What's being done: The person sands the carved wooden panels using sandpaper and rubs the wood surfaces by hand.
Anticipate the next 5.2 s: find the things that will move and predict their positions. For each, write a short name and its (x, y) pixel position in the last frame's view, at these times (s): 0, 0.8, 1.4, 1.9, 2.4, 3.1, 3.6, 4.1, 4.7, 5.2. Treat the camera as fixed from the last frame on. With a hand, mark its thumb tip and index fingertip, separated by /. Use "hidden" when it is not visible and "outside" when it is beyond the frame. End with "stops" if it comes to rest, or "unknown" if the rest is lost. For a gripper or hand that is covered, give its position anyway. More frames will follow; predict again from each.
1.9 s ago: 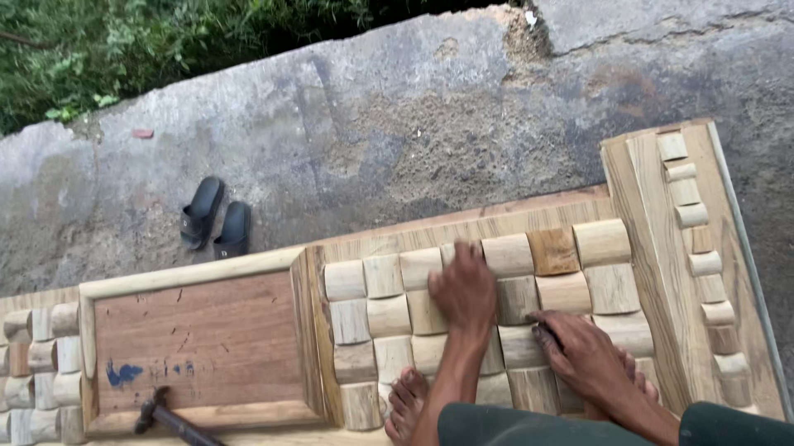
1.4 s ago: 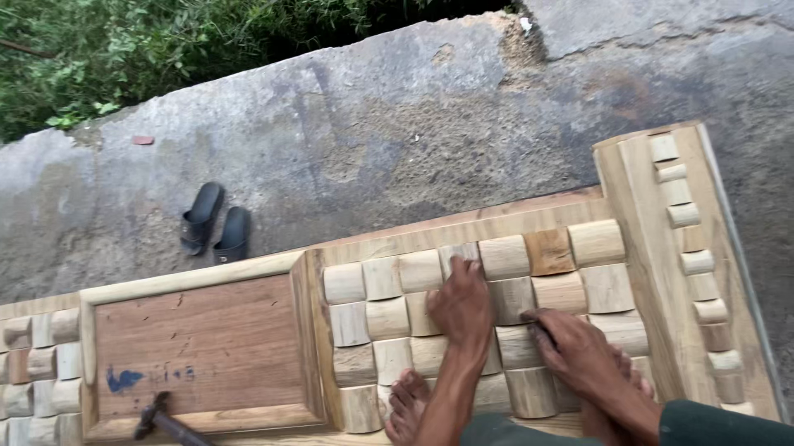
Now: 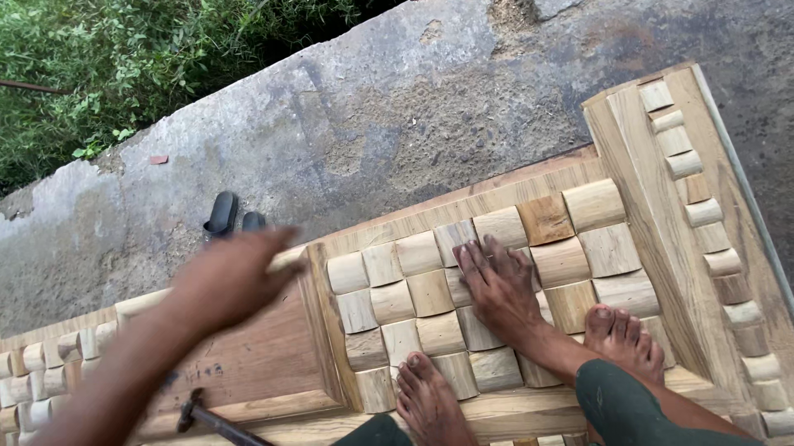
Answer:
small maroon sandpaper piece: (462, 255) (445, 214) (452, 243) (455, 244) (457, 237) (440, 237) (451, 261) (450, 245) (458, 267) (444, 249)
left hand: (305, 262)/(295, 230) (370, 317)/(358, 301) (358, 309)/(345, 294) (362, 312)/(352, 295) (364, 315)/(352, 299) (360, 312)/(351, 295) (359, 306)/(352, 289) (350, 314)/(343, 295) stops
right hand: (468, 276)/(465, 244) (449, 247)/(448, 213) (445, 270)/(453, 228) (453, 277)/(463, 234) (455, 266)/(462, 227) (450, 265)/(438, 227) (459, 283)/(443, 245) (461, 271)/(442, 231) (471, 292)/(451, 250) (471, 273)/(436, 243)

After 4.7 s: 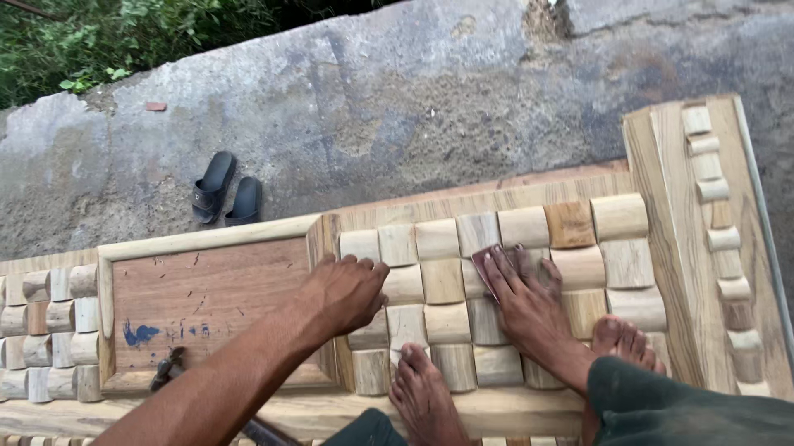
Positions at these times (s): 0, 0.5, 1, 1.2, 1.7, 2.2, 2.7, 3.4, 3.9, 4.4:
small maroon sandpaper piece: (486, 264) (472, 246) (483, 235) (476, 230) (482, 235) (478, 238) (480, 241) (491, 220) (478, 234) (485, 250)
right hand: (497, 289)/(482, 246) (495, 272)/(465, 239) (510, 247)/(471, 243) (510, 250)/(465, 243) (507, 250)/(467, 241) (502, 259)/(463, 252) (508, 251)/(462, 254) (508, 251)/(468, 235) (491, 268)/(467, 240) (494, 279)/(473, 238)

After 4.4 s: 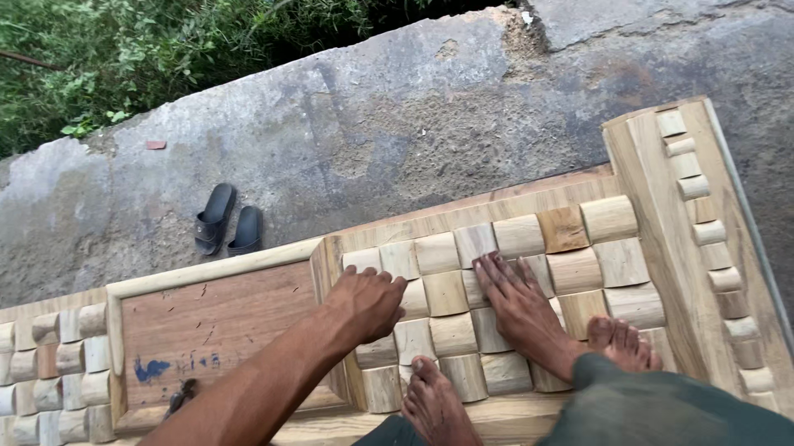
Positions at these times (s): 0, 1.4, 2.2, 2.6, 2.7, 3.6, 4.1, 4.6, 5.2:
small maroon sandpaper piece: (488, 265) (515, 235) (506, 234) (500, 230) (522, 231) (500, 232) (528, 233) (507, 241) (546, 247)
left hand: (399, 317)/(388, 299) (406, 313)/(396, 297) (412, 311)/(399, 295) (410, 314)/(399, 294) (412, 315)/(401, 296) (412, 309)/(403, 292) (421, 305)/(414, 292) (415, 305)/(412, 297) (424, 307)/(414, 288)
right hand: (499, 293)/(475, 254) (534, 261)/(506, 224) (515, 261)/(504, 234) (513, 257)/(500, 233) (529, 253)/(509, 226) (515, 251)/(503, 228) (526, 253)/(518, 241) (522, 272)/(502, 238) (565, 268)/(524, 250)

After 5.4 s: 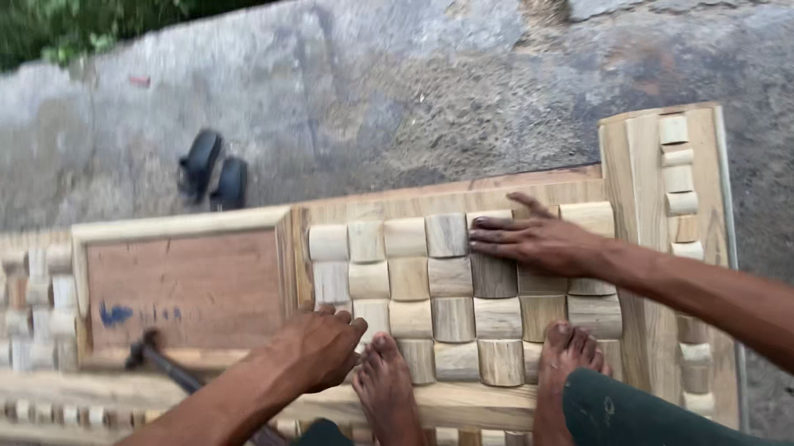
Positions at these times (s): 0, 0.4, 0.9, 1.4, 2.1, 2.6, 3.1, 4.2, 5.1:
small maroon sandpaper piece: (484, 233) (479, 228) (486, 228) (469, 236) (469, 228) (470, 231) (493, 240) (499, 237) (446, 222)
left hand: (359, 350)/(353, 331) (326, 370)/(319, 337) (269, 391)/(257, 359) (280, 380)/(270, 353) (233, 369)/(214, 346) (274, 377)/(263, 340) (246, 379)/(233, 361) (252, 391)/(240, 368) (274, 383)/(264, 354)
right hand: (517, 255)/(479, 247) (514, 262)/(476, 240) (491, 236)/(490, 204) (479, 232)/(490, 224) (475, 237)/(479, 226) (476, 235)/(484, 228) (495, 239)/(496, 230) (486, 236)/(496, 226) (456, 225)/(472, 203)

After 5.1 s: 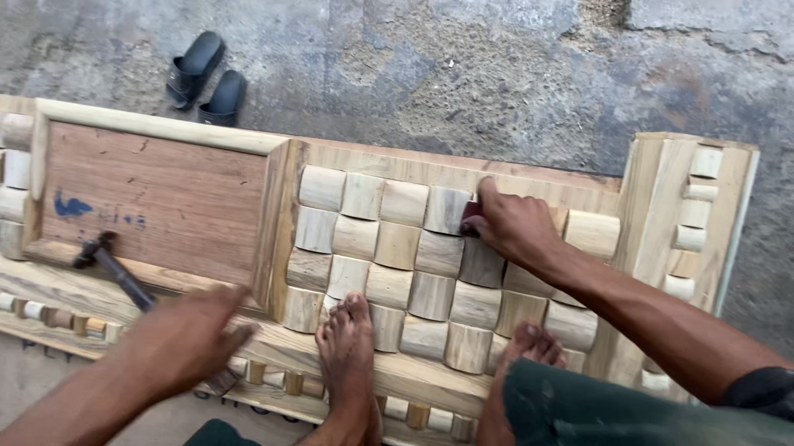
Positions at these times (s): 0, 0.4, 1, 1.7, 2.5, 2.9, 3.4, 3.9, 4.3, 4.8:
small maroon sandpaper piece: (471, 218) (489, 231) (522, 246) (512, 220) (497, 246) (484, 245) (483, 242) (507, 258) (527, 290) (531, 285)
small dark metal tool: hidden hidden hidden hidden hidden hidden hidden hidden (588, 304) (608, 304)
left hand: (258, 333)/(253, 298) (272, 348)/(266, 312) (249, 334)/(235, 302) (279, 339)/(271, 309) (290, 299)/(291, 261) (440, 334)/(438, 275) (478, 327)/(462, 261) (492, 292)/(499, 246) (501, 283)/(526, 246) (511, 279)/(533, 244)
right hand: (480, 224)/(504, 206) (493, 234)/(515, 218) (508, 237)/(528, 209) (504, 220)/(525, 209) (490, 240)/(499, 248) (477, 244)/(493, 254) (483, 230)/(499, 237) (500, 241)/(496, 256) (577, 296)/(571, 295) (603, 300)/(601, 295)

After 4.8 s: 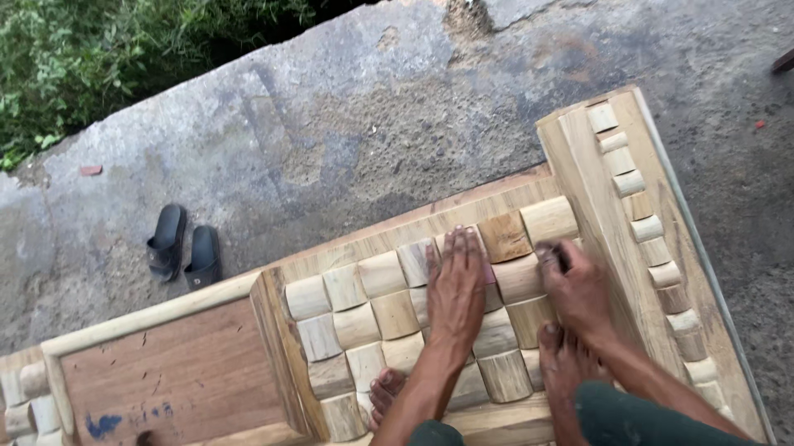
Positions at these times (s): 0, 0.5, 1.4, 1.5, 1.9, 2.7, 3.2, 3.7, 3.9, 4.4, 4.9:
small maroon sandpaper piece: (484, 269) (473, 270) (487, 279) (484, 278) (452, 277) (468, 284) hidden hidden hidden hidden hidden
small dark metal tool: (555, 254) (582, 233) (540, 252) (548, 251) (602, 298) (644, 360) (652, 345) (629, 337) (609, 324) (629, 345) (614, 346)
left hand: (465, 271)/(468, 233) (470, 260)/(457, 232) (487, 280)/(468, 242) (480, 281)/(468, 240) (447, 274)/(465, 246) (466, 286)/(485, 249) (455, 296)/(473, 256) (463, 293)/(478, 262) (450, 289)/(468, 262) (426, 291)/(449, 268) (454, 282)/(477, 261)
right hand: (547, 253)/(546, 249) (570, 228)/(575, 223) (533, 249)/(536, 244) (543, 254)/(546, 247) (571, 306)/(573, 287) (579, 352)/(585, 332) (633, 351)/(633, 341) (609, 347)/(614, 337) (599, 337)/(610, 325) (616, 346)/(625, 335) (597, 342)/(603, 332)

